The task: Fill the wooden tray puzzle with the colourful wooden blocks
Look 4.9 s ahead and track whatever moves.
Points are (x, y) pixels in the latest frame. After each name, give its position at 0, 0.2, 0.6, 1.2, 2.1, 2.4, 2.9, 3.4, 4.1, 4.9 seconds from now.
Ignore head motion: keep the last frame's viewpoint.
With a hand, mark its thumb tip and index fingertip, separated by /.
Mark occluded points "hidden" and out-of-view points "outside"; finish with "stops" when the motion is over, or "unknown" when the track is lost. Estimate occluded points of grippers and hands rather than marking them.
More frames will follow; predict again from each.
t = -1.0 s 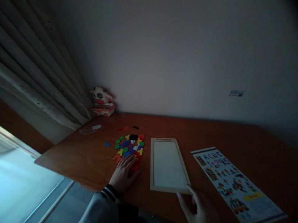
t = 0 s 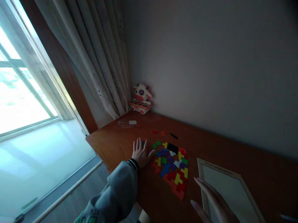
pile of colourful wooden blocks: (171, 162) (168, 163) (169, 161) (171, 167) (175, 169) (176, 170) (183, 170) (181, 170) (174, 169) (175, 167)
yellow T-shaped block: (178, 179) (178, 179) (178, 179) (178, 179) (175, 185) (176, 178) (176, 180) (176, 180) (176, 180) hidden
left hand: (154, 150)/(147, 139) (158, 146)/(152, 135) (163, 140)/(161, 132) (170, 168)/(170, 151) (184, 167)/(184, 156) (180, 163)/(182, 160) (180, 159)/(182, 156) (179, 155)/(180, 153) (181, 162)/(181, 155) (184, 192)/(191, 168)
right hand: (191, 192)/(190, 173) (174, 156)/(174, 145) (162, 139)/(164, 133) (176, 158)/(174, 150) (180, 188)/(181, 175) (179, 182)/(178, 168) (196, 202)/(188, 181) (200, 192)/(194, 179) (187, 181)/(186, 169) (204, 200)/(202, 191)

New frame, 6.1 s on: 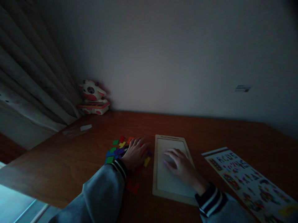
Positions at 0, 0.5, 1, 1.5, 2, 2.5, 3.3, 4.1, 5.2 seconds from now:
yellow T-shaped block: (147, 161) (147, 161) (147, 161) (147, 161) hidden hidden hidden (145, 159) (160, 165)
left hand: (147, 151)/(150, 144) (148, 151)/(150, 146) (147, 150)/(149, 148) (148, 152)/(150, 150) (151, 161)/(154, 156) (152, 161)/(154, 156) (151, 161)/(154, 156) (147, 161)/(153, 156) (141, 161)/(143, 154)
right hand: (166, 160)/(163, 154) (166, 165)/(164, 151) (175, 157)/(177, 147) (174, 157)/(175, 149) (178, 150)/(178, 150) (177, 151)/(178, 149) (179, 155)/(178, 155) (180, 152)/(180, 152) (173, 162)/(170, 160)

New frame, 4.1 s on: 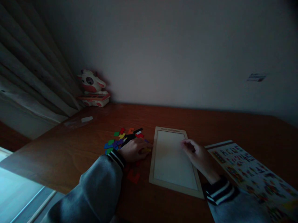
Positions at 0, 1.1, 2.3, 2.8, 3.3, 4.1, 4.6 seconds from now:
yellow T-shaped block: (146, 151) (161, 156) (161, 156) (161, 156) (161, 156) (171, 165) (171, 165)
orange U-shaped block: (133, 178) (133, 178) (133, 180) (142, 163) (150, 147) (171, 157) (169, 159)
orange U-shaped block: hidden hidden hidden hidden (157, 147) (178, 156) (177, 160)
left hand: (148, 152)/(154, 147) (141, 152)/(144, 146) (124, 173)/(128, 166) (122, 174)/(129, 168) (147, 147)/(149, 143) (175, 187)/(177, 181) (176, 189)/(177, 179)
right hand: (182, 144)/(181, 144) (174, 154)/(172, 152) (135, 181)/(129, 176) (133, 172)/(128, 165) (154, 151)/(153, 148) (177, 156)/(174, 158) (177, 161)/(171, 158)

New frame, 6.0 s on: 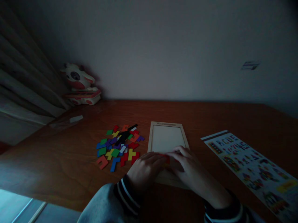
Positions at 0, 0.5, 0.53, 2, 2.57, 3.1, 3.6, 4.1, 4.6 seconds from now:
yellow T-shaped block: (131, 154) (131, 154) (131, 154) hidden (176, 161) (181, 171) (184, 175) (187, 182) (187, 182)
orange U-shaped block: (166, 157) (164, 158) (164, 158) (164, 158) (162, 161) (161, 163) (161, 164) (158, 165) (155, 165)
orange U-shaped block: (180, 157) (180, 158) (180, 158) (180, 158) (180, 158) (180, 158) (180, 158) (180, 158) (183, 168)
left hand: (165, 167)/(169, 161) (133, 159)/(139, 150) (131, 160)/(137, 150) (134, 151)/(139, 148) (171, 165)/(171, 158) (165, 175)/(165, 171) (164, 176)/(166, 172) (167, 177)/(169, 172) (186, 205)/(186, 192)
right hand: (173, 166)/(164, 156) (175, 158)/(173, 150) (176, 157)/(174, 150) (184, 157)/(181, 153) (175, 165)/(170, 159) (181, 166)/(176, 167) (182, 167)/(186, 165) (184, 164)/(185, 156) (185, 163)/(183, 166)

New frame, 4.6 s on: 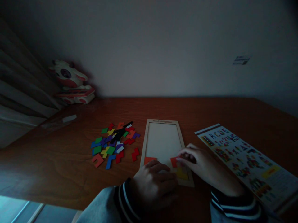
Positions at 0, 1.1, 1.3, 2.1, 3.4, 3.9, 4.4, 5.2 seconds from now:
orange U-shaped block: (177, 162) (179, 167) hidden hidden (179, 168) stops
orange U-shaped block: (130, 134) (130, 134) (130, 134) (134, 135) (177, 143) (178, 149) (176, 148) (163, 157)
left hand: (179, 196)/(180, 184) (151, 163)/(151, 158) (115, 154)/(114, 148) (104, 163)/(100, 155) (107, 155)/(109, 146) (112, 146)/(112, 141) (163, 172)/(171, 169) (163, 183)/(170, 187)
right hand: (179, 157)/(178, 159) (174, 160)/(176, 164) (165, 162)/(167, 166) (130, 137)/(134, 129) (175, 141)/(179, 137) (176, 146)/(177, 143) (174, 151)/(170, 145) (166, 155)/(160, 156)

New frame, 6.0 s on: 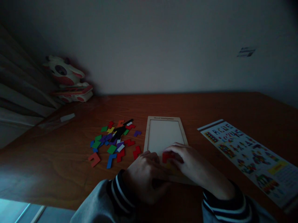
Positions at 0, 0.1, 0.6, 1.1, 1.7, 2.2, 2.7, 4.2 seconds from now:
yellow T-shaped block: (185, 173) (185, 173) (185, 173) (184, 170) (185, 173) (184, 172) (179, 172) (178, 171)
orange U-shaped block: (167, 156) (166, 158) (168, 162) (168, 162) (170, 163) (166, 162) (164, 162) (169, 163)
left hand: (167, 185)/(172, 187) (167, 186)/(171, 187) (156, 161)/(161, 158) (157, 167)/(159, 159) (164, 169)/(169, 163) (163, 166)/(164, 168) (148, 147)/(149, 145) (171, 181)/(166, 165)
right hand: (174, 158)/(162, 155) (173, 159)/(161, 156) (175, 157)/(169, 153) (183, 171)/(182, 160) (181, 164)/(182, 160) (185, 165)/(187, 154) (181, 164)/(193, 154) (177, 174)/(174, 166)

